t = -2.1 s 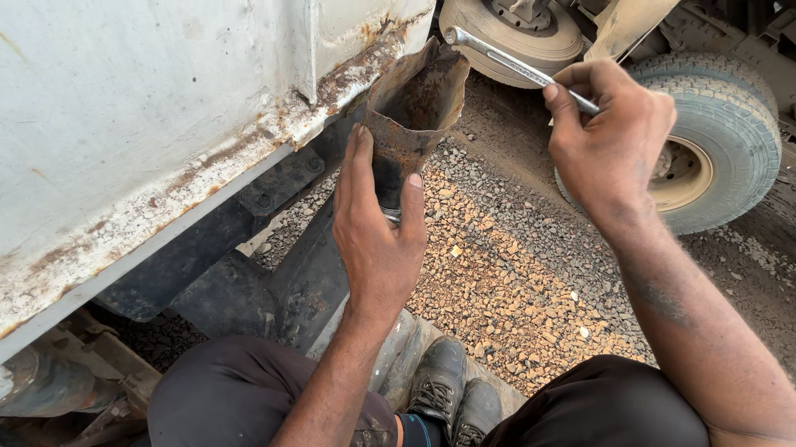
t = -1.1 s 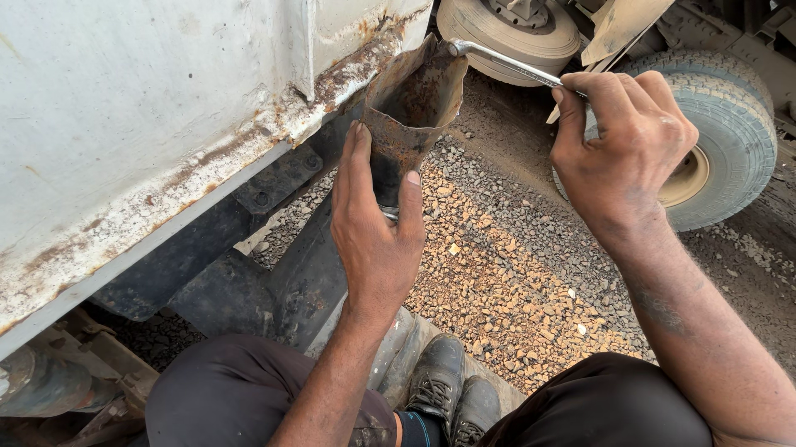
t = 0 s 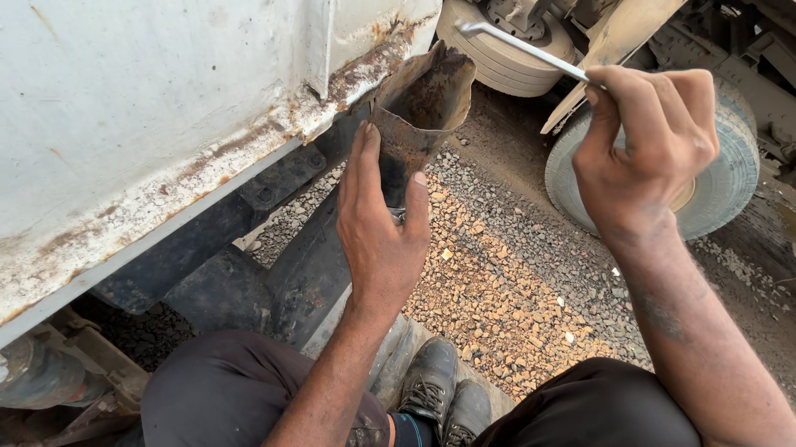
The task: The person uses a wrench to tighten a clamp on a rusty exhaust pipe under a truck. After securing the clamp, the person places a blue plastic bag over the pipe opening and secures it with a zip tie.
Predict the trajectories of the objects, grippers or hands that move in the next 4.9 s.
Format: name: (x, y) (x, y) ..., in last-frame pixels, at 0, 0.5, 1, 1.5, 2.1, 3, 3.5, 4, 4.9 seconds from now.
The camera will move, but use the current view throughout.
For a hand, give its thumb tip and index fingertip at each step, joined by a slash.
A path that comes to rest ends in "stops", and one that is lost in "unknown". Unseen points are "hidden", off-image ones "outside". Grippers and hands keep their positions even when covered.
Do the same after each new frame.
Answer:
silver ring wrench: (553, 61) (541, 77) (549, 82) (558, 74) (563, 84) (653, 186) (486, 205) (506, 216) (465, 210)
left hand: (416, 178)/(372, 132) (415, 179)/(372, 133) (416, 178)/(372, 131) (421, 178)/(375, 132) (422, 179)/(378, 132) (487, 188)/(457, 137) (605, 176)/(548, 90) (592, 120)/(500, 127) (570, 144)/(496, 153)
right hand: (606, 77)/(592, 81) (586, 82)/(576, 89) (594, 94)/(584, 93) (599, 101)/(595, 101) (592, 107)/(593, 106) (623, 196)/(576, 193) (494, 214)/(464, 211) (509, 223)/(480, 229) (474, 206)/(455, 238)

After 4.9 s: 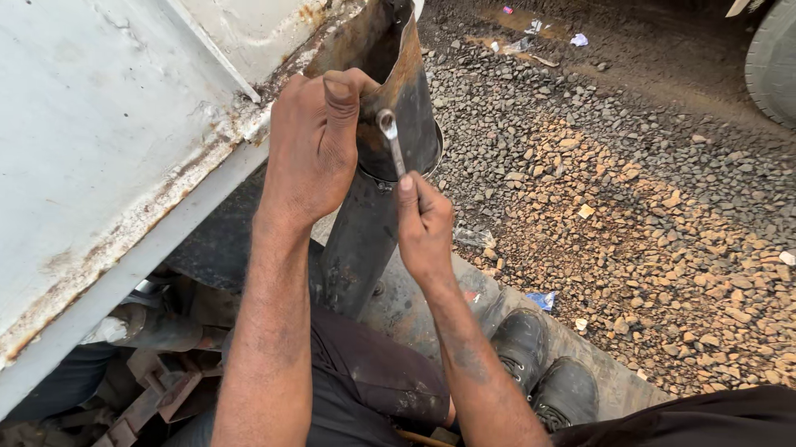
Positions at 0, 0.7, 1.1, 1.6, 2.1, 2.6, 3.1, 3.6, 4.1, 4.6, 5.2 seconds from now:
silver ring wrench: (402, 178) (391, 174) (393, 165) (389, 172) (390, 168) (392, 161) (387, 171) (400, 161) (408, 157) (395, 179) (391, 174)
left hand: (336, 95)/(372, 113) (334, 101)/(374, 107) (336, 95)/(369, 114) (337, 102)/(377, 107) (337, 102)/(375, 116) (341, 98)/(377, 110) (352, 101)/(383, 112) (363, 99)/(392, 78) (383, 93)/(397, 73) (384, 102)/(401, 77) (350, 124)/(394, 80)
right hand: (405, 172)/(403, 209) (393, 172)/(395, 209) (393, 168)/(393, 203) (394, 172)/(391, 210) (396, 167)/(393, 204) (397, 166)/(391, 204) (399, 167)/(383, 206) (409, 154)/(393, 195) (420, 140)/(404, 185) (408, 166)/(392, 207) (403, 161)/(383, 203)

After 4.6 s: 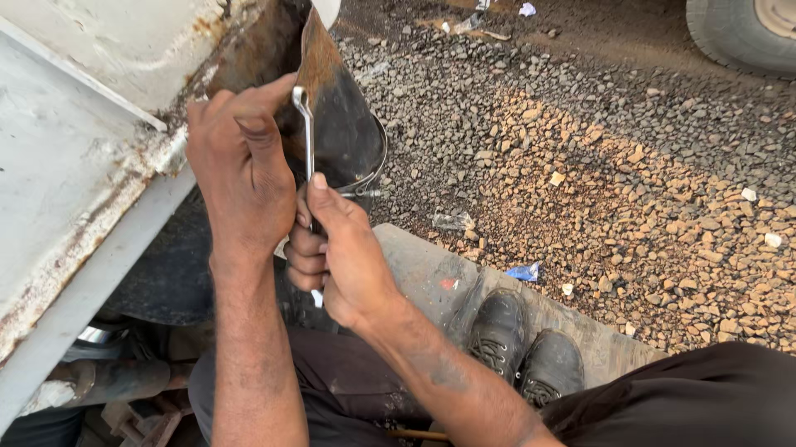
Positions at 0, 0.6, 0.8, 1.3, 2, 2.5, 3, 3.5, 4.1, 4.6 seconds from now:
silver ring wrench: (311, 195) (306, 190) (295, 210) (312, 205) (298, 218) (316, 219) (316, 215) (318, 217) (315, 217) (301, 219)
left hand: (257, 122)/(296, 85) (205, 156)/(282, 92) (184, 154)/(274, 95) (133, 163)/(251, 95) (245, 190)/(286, 203) (271, 198)/(306, 209) (270, 195)/(305, 211) (279, 196)/(313, 213) (279, 198)/(311, 214) (260, 194)/(296, 212)
right hand: (322, 179)/(313, 224) (315, 174)/(305, 221) (304, 192)/(296, 239) (313, 203)/(313, 241) (301, 225)/(306, 235) (333, 220)/(335, 212) (335, 220)/(337, 213) (331, 223)/(336, 215) (329, 221)/(334, 217) (313, 221)/(319, 214)

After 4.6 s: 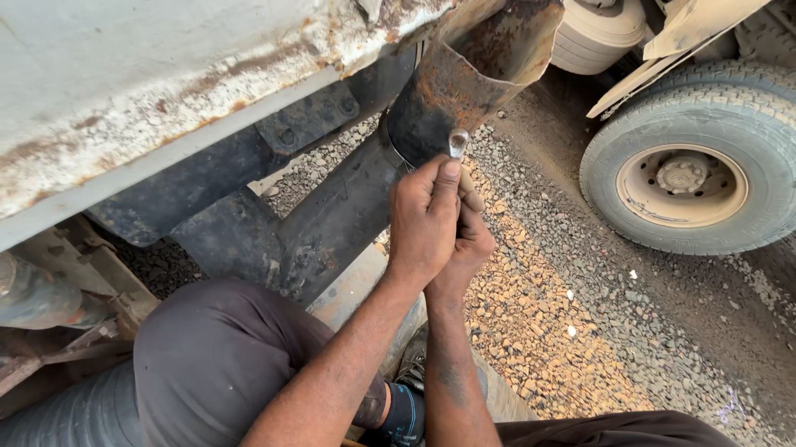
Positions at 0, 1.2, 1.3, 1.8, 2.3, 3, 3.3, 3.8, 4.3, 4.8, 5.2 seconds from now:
silver ring wrench: (448, 197) (454, 191) (455, 191) (457, 189) (461, 184) (482, 174) (486, 166) (464, 171) (461, 182) (449, 182) (445, 176)
left hand: (457, 157)/(472, 193) (472, 162)/(479, 190) (470, 166)/(477, 191) (471, 166)/(478, 169) (474, 163)/(480, 166) (502, 162)/(502, 156) (503, 162)/(509, 170) (474, 161)/(486, 200) (463, 173)/(482, 208) (446, 165)/(470, 196) (444, 165)/(471, 206)
right hand: (440, 202)/(442, 197) (434, 201)/(428, 212) (434, 203)/(428, 213) (455, 193)/(444, 214) (458, 192)/(443, 212) (452, 195)/(439, 206) (457, 193)/(441, 210) (458, 191)/(451, 178) (459, 200)/(457, 181) (451, 195)/(436, 197) (445, 200)/(443, 180)

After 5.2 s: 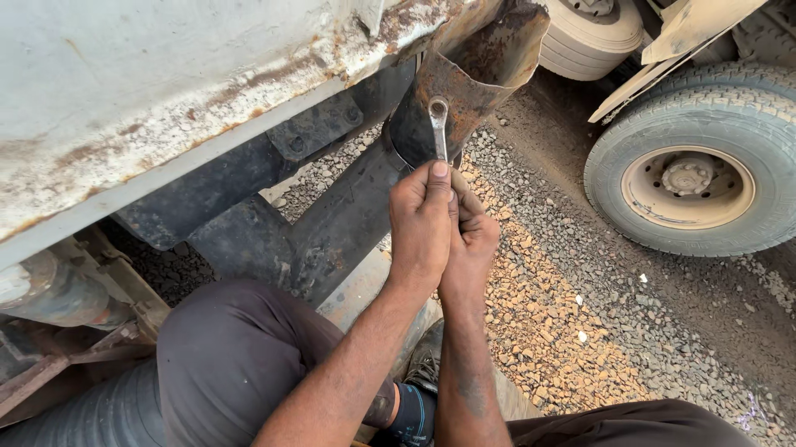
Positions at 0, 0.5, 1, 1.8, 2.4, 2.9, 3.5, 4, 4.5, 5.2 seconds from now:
silver ring wrench: (444, 174) (442, 156) (436, 169) (426, 160) (423, 168) (420, 165) (418, 162) (419, 159) (432, 159) (418, 146)
left hand: (441, 162)/(468, 200) (439, 150)/(459, 186) (437, 160)/(457, 194) (428, 152)/(443, 185) (419, 150)/(434, 186) (414, 148)/(433, 182) (413, 149)/(435, 190) (412, 142)/(433, 182) (428, 144)/(450, 187) (423, 143)/(417, 171)
right hand: (445, 196)/(442, 178) (444, 187)/(437, 170) (437, 198)/(435, 170) (419, 197)/(416, 171) (414, 201)/(418, 169) (412, 200)/(408, 179) (411, 201)/(412, 172) (413, 200)/(412, 170) (423, 197)/(415, 177) (409, 199)/(401, 178)

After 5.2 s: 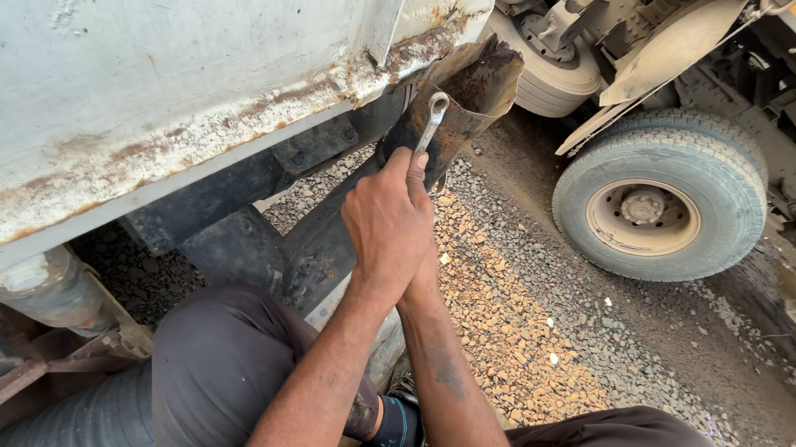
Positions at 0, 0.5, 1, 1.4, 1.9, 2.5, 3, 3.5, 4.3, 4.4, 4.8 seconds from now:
silver ring wrench: (414, 161) (411, 159) (422, 156) (417, 162) (463, 179) (478, 189) (454, 169) (448, 188) (453, 187) (457, 177) (451, 174)
left hand: (422, 157)/(415, 182) (419, 151)/(412, 165) (422, 157)/(422, 185) (425, 153)/(431, 180) (399, 141)/(417, 150) (441, 152)/(447, 156) (456, 166)/(466, 182) (454, 179)/(468, 197) stops
right hand: (404, 208)/(396, 191) (397, 197)/(381, 190) (416, 188)/(394, 186) (408, 211)/(390, 212) (474, 212)/(448, 226) (464, 216)/(446, 213) (449, 198)/(432, 211) (442, 206)/(427, 213) (432, 212)/(420, 217) (434, 210)/(420, 214) (440, 205)/(442, 185)

